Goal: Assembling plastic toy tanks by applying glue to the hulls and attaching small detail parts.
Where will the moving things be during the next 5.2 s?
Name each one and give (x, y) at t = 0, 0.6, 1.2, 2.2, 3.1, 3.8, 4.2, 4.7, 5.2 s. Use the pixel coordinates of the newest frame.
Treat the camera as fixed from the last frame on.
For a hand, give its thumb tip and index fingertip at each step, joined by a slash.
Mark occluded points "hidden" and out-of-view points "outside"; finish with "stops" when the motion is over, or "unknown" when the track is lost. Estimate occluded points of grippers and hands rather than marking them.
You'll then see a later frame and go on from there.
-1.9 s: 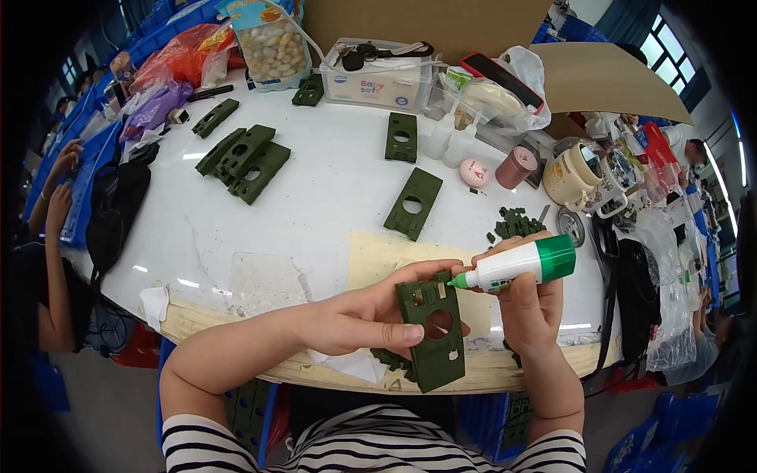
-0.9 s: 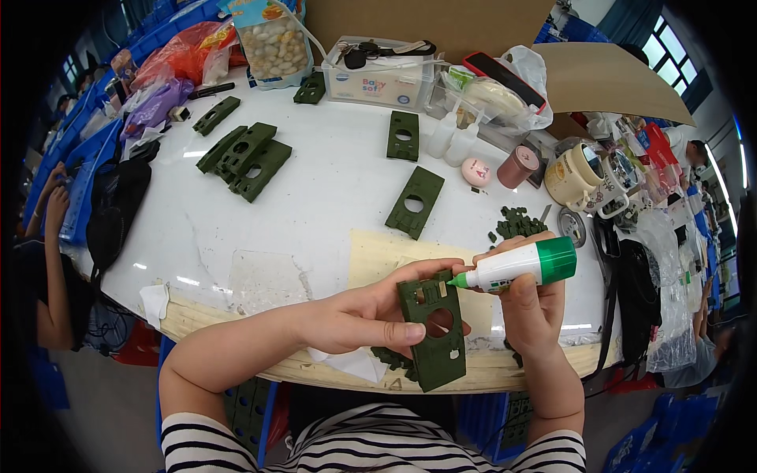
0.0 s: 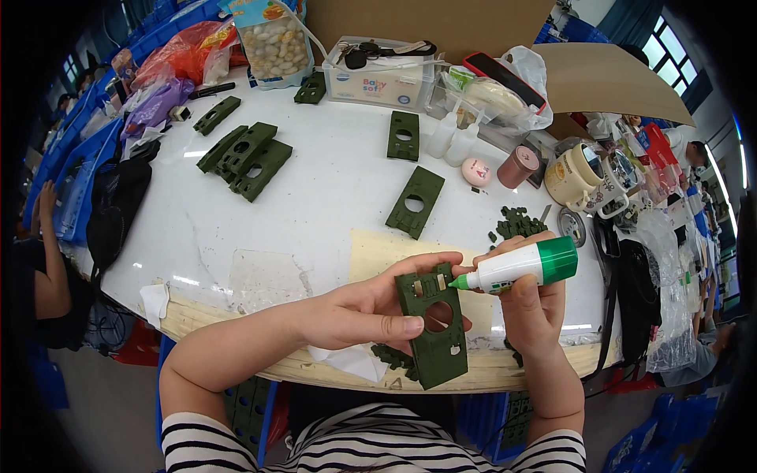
white and green glue bottle: (519, 266) (520, 266) (547, 242) (544, 240) (538, 238) (547, 229) (554, 225) (572, 211) (513, 237)
green plastic tank hull: (433, 325) (434, 325) (335, 179) (352, 197) stops
green plastic tank hull: (403, 136) (403, 136) (403, 136) (403, 136) (403, 136) (415, 133) (378, 123) (413, 212) (378, 248)
left hand: (430, 324)/(454, 260) (430, 322)/(455, 260) (342, 192)/(315, 155) (263, 170)/(247, 152) (263, 189)/(245, 184) (413, 144)/(395, 134) (362, 144)/(350, 105) (409, 250)/(414, 176) (392, 305)/(390, 215)
right hand: (526, 282)/(507, 252) (526, 282)/(508, 252) (573, 244)/(540, 223) (562, 241)/(537, 228) (553, 238)/(529, 228) (561, 228)/(539, 216) (568, 226)/(547, 214) (587, 215)/(564, 190) (536, 239)/(493, 221)

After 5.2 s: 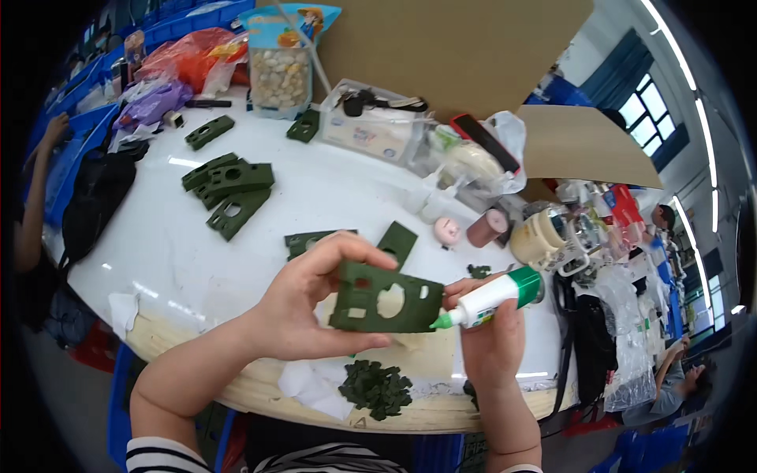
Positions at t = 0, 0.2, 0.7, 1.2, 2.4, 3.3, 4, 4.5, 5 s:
white and green glue bottle: (492, 298) (521, 304) (500, 295) (506, 302) (505, 302) (504, 302) (505, 303) (518, 300) (485, 321)
green plastic tank hull: (387, 300) (426, 311) (431, 309) (427, 310) (421, 310) (424, 308) (425, 308) (416, 329) (417, 355)
left hand: (382, 350)/(392, 269) (417, 354)/(440, 285) (396, 348)/(403, 274) (391, 345)/(406, 281) (394, 349)/(403, 282) (397, 346)/(400, 275) (397, 348)/(404, 276) (395, 312)/(424, 288) (405, 338)/(431, 328)
right hand: (512, 302)/(476, 282) (548, 304)/(510, 294) (504, 304)/(498, 274) (504, 313)/(495, 283) (501, 314)/(497, 280) (500, 314)/(498, 286) (506, 315)/(497, 284) (531, 312)/(510, 283) (468, 341)/(472, 302)

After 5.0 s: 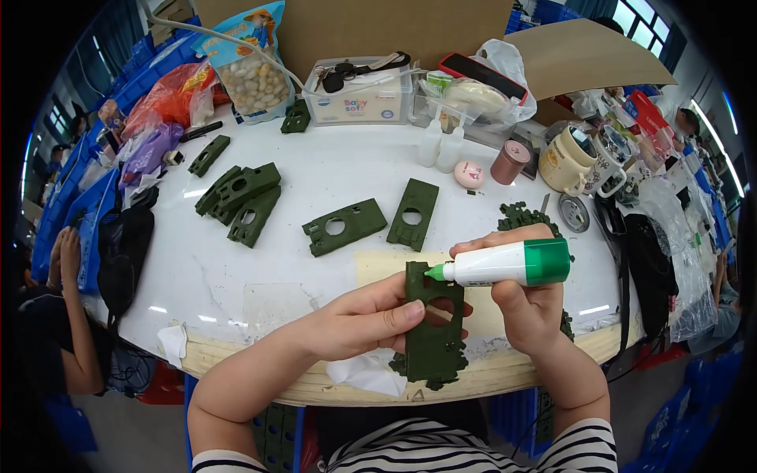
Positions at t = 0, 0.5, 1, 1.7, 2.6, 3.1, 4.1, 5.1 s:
white and green glue bottle: (504, 264) (501, 266) (499, 267) (500, 265) (497, 272) (527, 242) (523, 247) (526, 249)
left hand: (421, 303)/(455, 284) (422, 298)/(455, 283) (421, 300)/(455, 282) (422, 298)/(452, 277) (419, 297)/(453, 282) (417, 291)/(453, 273) stops
right hand: (489, 292)/(485, 245) (483, 292)/(477, 251) (480, 292)/(476, 250) (507, 286)/(487, 248) (478, 298)/(474, 255) (538, 253)/(500, 231) (528, 261)/(502, 233) (526, 264)/(511, 229)

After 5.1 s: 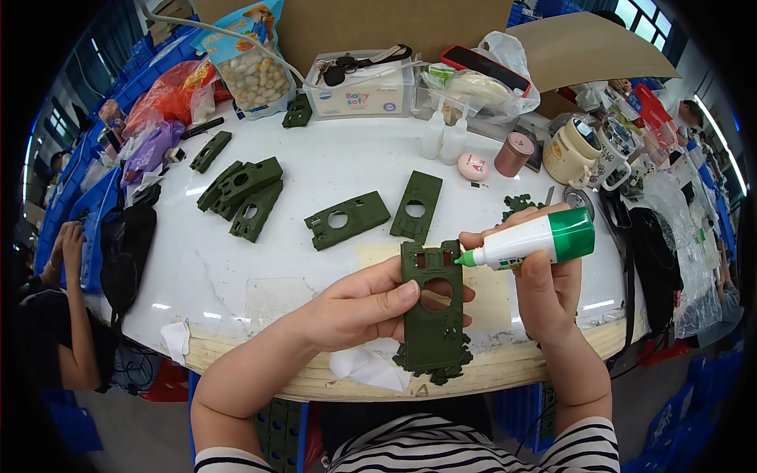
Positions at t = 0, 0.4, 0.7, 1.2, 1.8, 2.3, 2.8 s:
white and green glue bottle: (531, 241) (529, 243) (528, 244) (535, 231) (543, 216) stops
green plastic tank hull: (433, 304) (432, 304) (433, 304) (433, 305) (312, 177) (332, 191) (326, 197)
left hand: (417, 281)/(456, 261) (415, 279)/(456, 258) (415, 279)/(455, 258) (417, 281)/(456, 261) (326, 173)/(294, 151) (333, 180)/(309, 169) (260, 187)/(241, 173)
right hand: (531, 256)/(516, 221) (530, 258)/(514, 223) (525, 260)/(516, 226) (555, 236)/(516, 212) (564, 215)/(534, 197) stops

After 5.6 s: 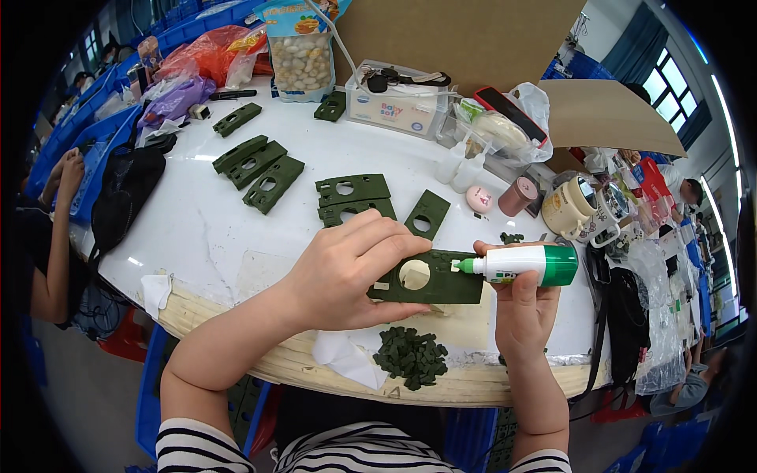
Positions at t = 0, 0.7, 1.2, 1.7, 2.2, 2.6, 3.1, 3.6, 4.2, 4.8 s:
white and green glue bottle: (522, 265) (526, 264) (529, 264) (518, 273) (500, 280) (497, 282) stops
green plastic tank hull: (426, 277) (424, 276) (423, 269) (407, 260) (420, 320) stops
left hand: (416, 302)/(426, 245) (417, 302)/(425, 244) (413, 298)/(426, 232) (398, 237)/(416, 193) (425, 304)/(456, 263) (422, 304)/(452, 262) stops

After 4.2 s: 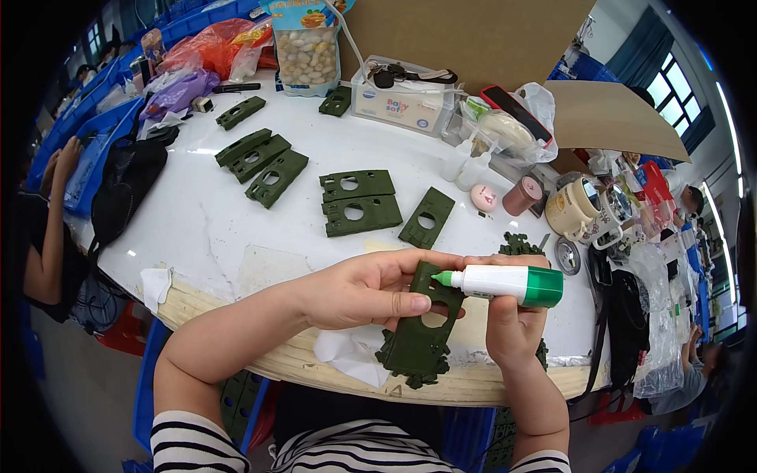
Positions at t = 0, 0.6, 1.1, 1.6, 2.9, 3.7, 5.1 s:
white and green glue bottle: (504, 284) (503, 288) (500, 290) (527, 277) stops
left hand: (426, 303)/(455, 260) (427, 303)/(456, 263) (425, 302)/(454, 263) (425, 296)/(457, 258) (424, 290)/(453, 251) stops
right hand: (495, 306)/(495, 266) (501, 310)/(495, 267) (500, 312)/(495, 268) (542, 296)/(518, 260) (529, 293)/(524, 257) (532, 299)/(518, 259) (537, 292)/(523, 258)

